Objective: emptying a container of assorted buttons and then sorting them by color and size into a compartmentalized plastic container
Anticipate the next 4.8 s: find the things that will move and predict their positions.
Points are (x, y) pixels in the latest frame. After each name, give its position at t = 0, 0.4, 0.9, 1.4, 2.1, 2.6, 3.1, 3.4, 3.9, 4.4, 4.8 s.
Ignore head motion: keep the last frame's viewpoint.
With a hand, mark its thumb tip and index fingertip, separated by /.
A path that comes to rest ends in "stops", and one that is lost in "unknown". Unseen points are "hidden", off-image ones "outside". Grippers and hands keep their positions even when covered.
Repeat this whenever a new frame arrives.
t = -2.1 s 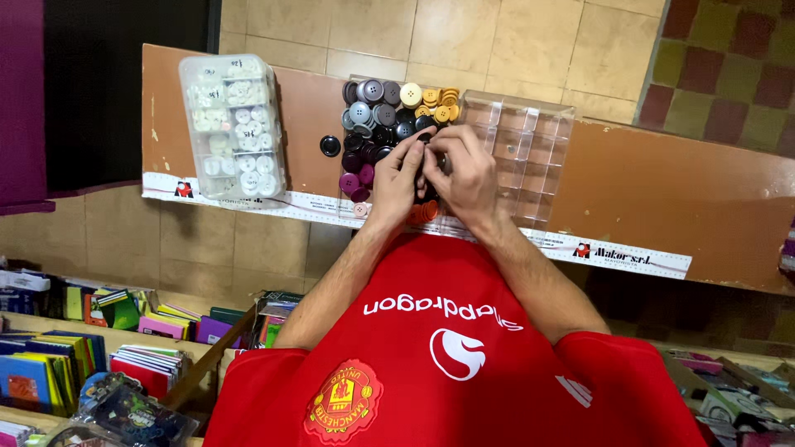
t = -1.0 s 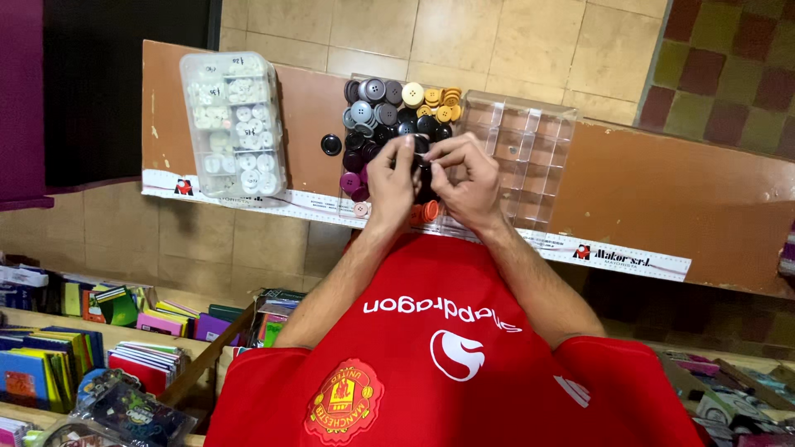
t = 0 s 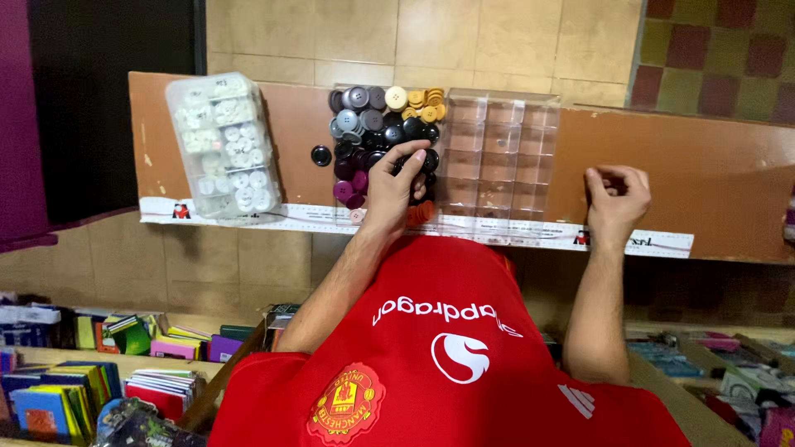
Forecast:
black button: (320, 155) (320, 155) (320, 155) (320, 155) (417, 145) (496, 138) (460, 108) (457, 112) stops
handful of black buttons: (407, 169) (405, 188) (373, 200) (356, 218) (357, 204) (396, 174) (411, 181) (410, 180) (428, 187) (414, 185) (401, 198)
small clear plastic scrap: (531, 181) (582, 193) stops
left hand: (422, 155)/(427, 144) (417, 168)/(420, 153) (358, 172)/(377, 160) (338, 192)/(351, 185) (347, 182)/(357, 174) (392, 150)/(403, 145) (414, 154)/(423, 152) (414, 155)/(421, 152) (436, 151)/(455, 145) (418, 158)/(433, 153) (404, 172)/(413, 171)
right hand: (590, 173)/(601, 170) (423, 183)/(422, 161) (366, 193)/(367, 183) (315, 195)/(308, 173) (321, 156)/(314, 140) (506, 138)/(515, 125) (475, 108)/(480, 100) (467, 106)/(469, 104) (435, 176)/(443, 164) (492, 115)/(487, 103) (469, 119)/(465, 115)

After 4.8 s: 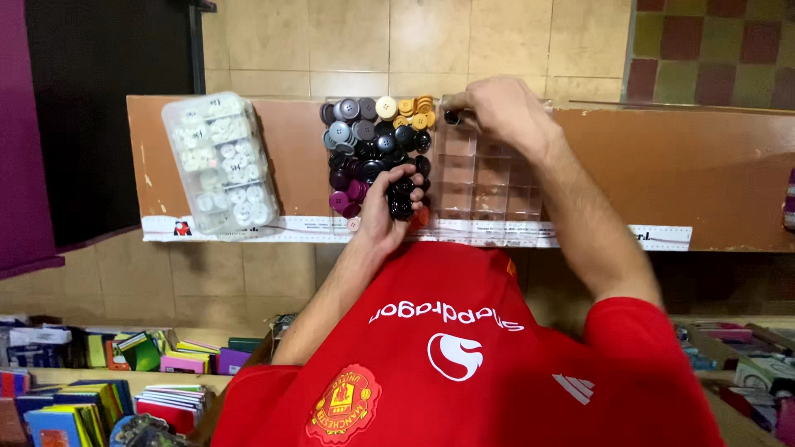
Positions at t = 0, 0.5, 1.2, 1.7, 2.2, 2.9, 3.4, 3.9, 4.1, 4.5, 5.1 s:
handful of black buttons: (400, 199) (398, 200) (440, 249) (443, 266) (438, 244) (429, 220) (435, 227) (430, 258) (427, 263) (424, 264) (389, 231)
left hand: (401, 173)/(410, 171) (399, 177)/(408, 174) (460, 227)/(461, 232) (461, 248)/(461, 247) (449, 223)/(447, 221) (429, 190)/(447, 193) (444, 195)/(456, 199) (444, 222)/(449, 232) (442, 230)/(448, 242) (436, 234)/(439, 244) (393, 197)/(402, 202)
right hand: (464, 116)/(460, 113) (459, 122)/(464, 114) (456, 253)/(459, 245) (455, 276)/(469, 258) (476, 246)/(482, 233) (475, 221)/(471, 210) (441, 238)/(441, 226) (426, 285)/(433, 260) (425, 290)/(430, 268) (441, 293)/(461, 261) (552, 230)/(563, 222)

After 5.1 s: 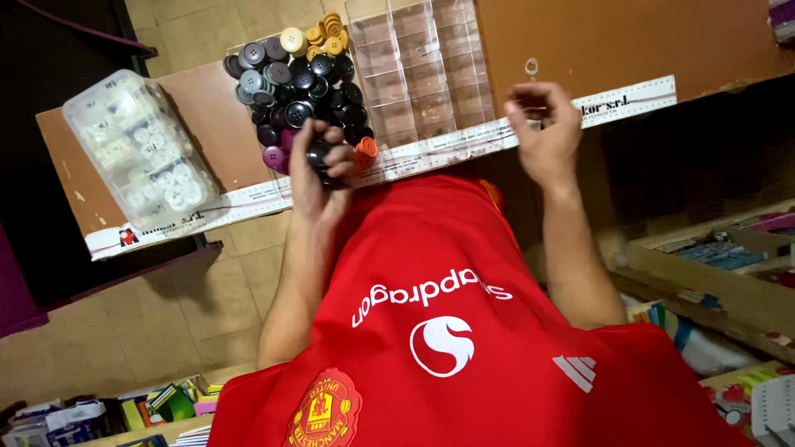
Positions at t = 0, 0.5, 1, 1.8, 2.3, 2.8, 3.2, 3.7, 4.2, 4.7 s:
handful of black buttons: (323, 161) (391, 147) (382, 137) (384, 128) (363, 121) (381, 126) (381, 123) (373, 112) (386, 122) (365, 108)
left hand: (313, 119)/(325, 124) (389, 109)/(405, 115) (380, 101)/(395, 104) (381, 89)/(401, 88) (358, 80)/(383, 82) (375, 86)/(395, 88) (378, 88)/(398, 86) (368, 72)/(395, 72) (381, 85)/(402, 90) (362, 65)/(391, 69)
right hand: (501, 106)/(510, 92) (385, 143)/(386, 114) (414, 75)/(421, 60) (383, 108)/(390, 87) (437, 61)/(441, 44) (372, 102)/(375, 77) (406, 74)/(419, 59) (441, 38)/(447, 31) (379, 95)/(385, 70) (412, 62)/(422, 37)

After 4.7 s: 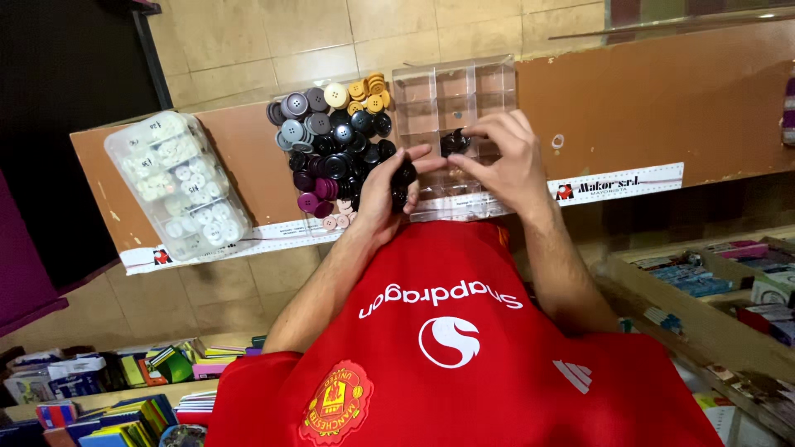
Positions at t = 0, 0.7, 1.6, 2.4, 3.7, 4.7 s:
handful of black buttons: (402, 184) (414, 190) (416, 193) (403, 193) (407, 199) (359, 188)
left hand: (406, 149)/(430, 147) (415, 156)/(435, 169) (421, 152)/(440, 154) (406, 155)/(432, 152) (408, 155)/(441, 155) (341, 148)/(363, 143)
right hand: (454, 155)/(466, 134) (432, 165)/(435, 163) (414, 198)/(423, 176) (470, 146)/(476, 139) (476, 136)/(479, 127) (404, 210)/(412, 206)

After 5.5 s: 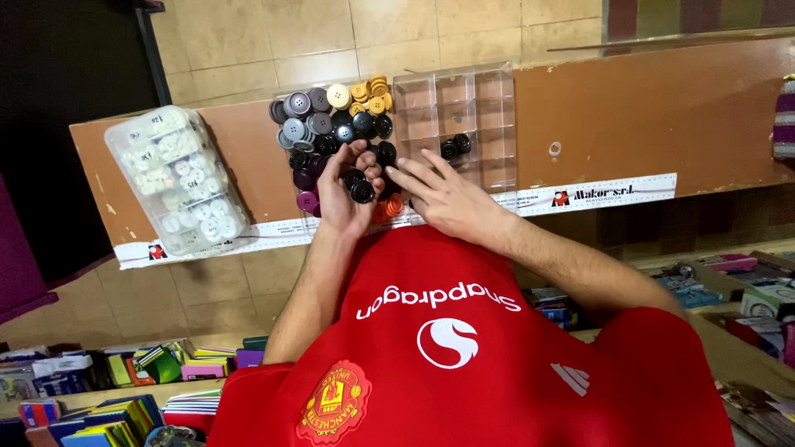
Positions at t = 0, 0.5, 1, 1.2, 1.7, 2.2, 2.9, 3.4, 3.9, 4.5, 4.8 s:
handful of black buttons: (359, 186) (365, 183) (385, 185) (405, 179) (384, 171) (394, 173) (454, 146) stops
left hand: (344, 146)/(364, 143) (355, 143)/(374, 141) (382, 146)/(401, 142) (405, 141)/(425, 134) (382, 139)/(396, 136) (392, 140)/(410, 133) (362, 129)/(391, 117) (353, 136)/(370, 126) (320, 135)/(328, 129) (265, 155)/(272, 149) (271, 157)/(279, 148)
right hand: (412, 200)/(416, 198) (473, 141)/(472, 136) (444, 165)/(448, 155) (409, 197)/(417, 175) (477, 147)/(481, 142) (464, 160)/(466, 154) (471, 139)/(470, 133) (464, 136)/(460, 137) (472, 157)/(475, 155) (380, 154)/(374, 144) (367, 146)/(371, 140)

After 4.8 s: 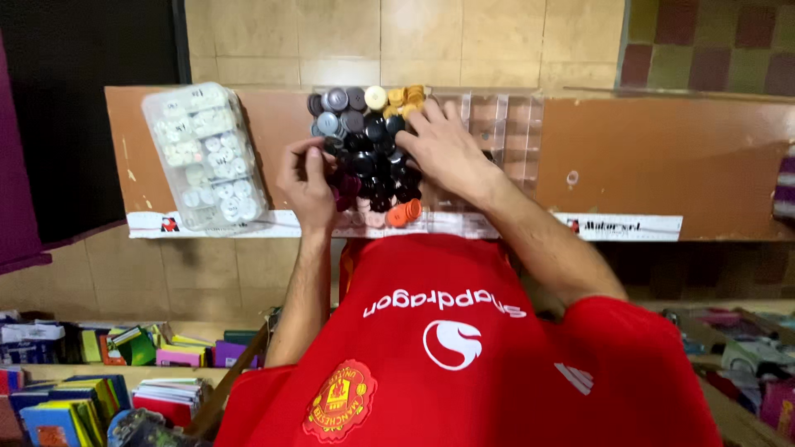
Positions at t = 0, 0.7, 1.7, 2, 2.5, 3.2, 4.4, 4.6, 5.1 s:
small stack of black buttons: hidden (448, 180) (421, 154) (468, 173) (470, 187) (431, 169) hidden hidden hidden
left hand: (315, 149)/(324, 141) (438, 174)/(441, 173) (419, 152)/(420, 141) (450, 158)/(466, 152) (457, 154)/(491, 157) (425, 153)/(437, 145) (365, 147)/(370, 125) (342, 142)/(348, 124) (341, 147)/(346, 135)
right hand: (404, 152)/(409, 147) (455, 181)/(452, 168) (504, 169)/(515, 166) (476, 186)/(479, 188) (466, 198)/(475, 178) (503, 169)/(520, 158) (527, 150)/(527, 136) (498, 179)/(505, 163) (489, 173)/(498, 159)

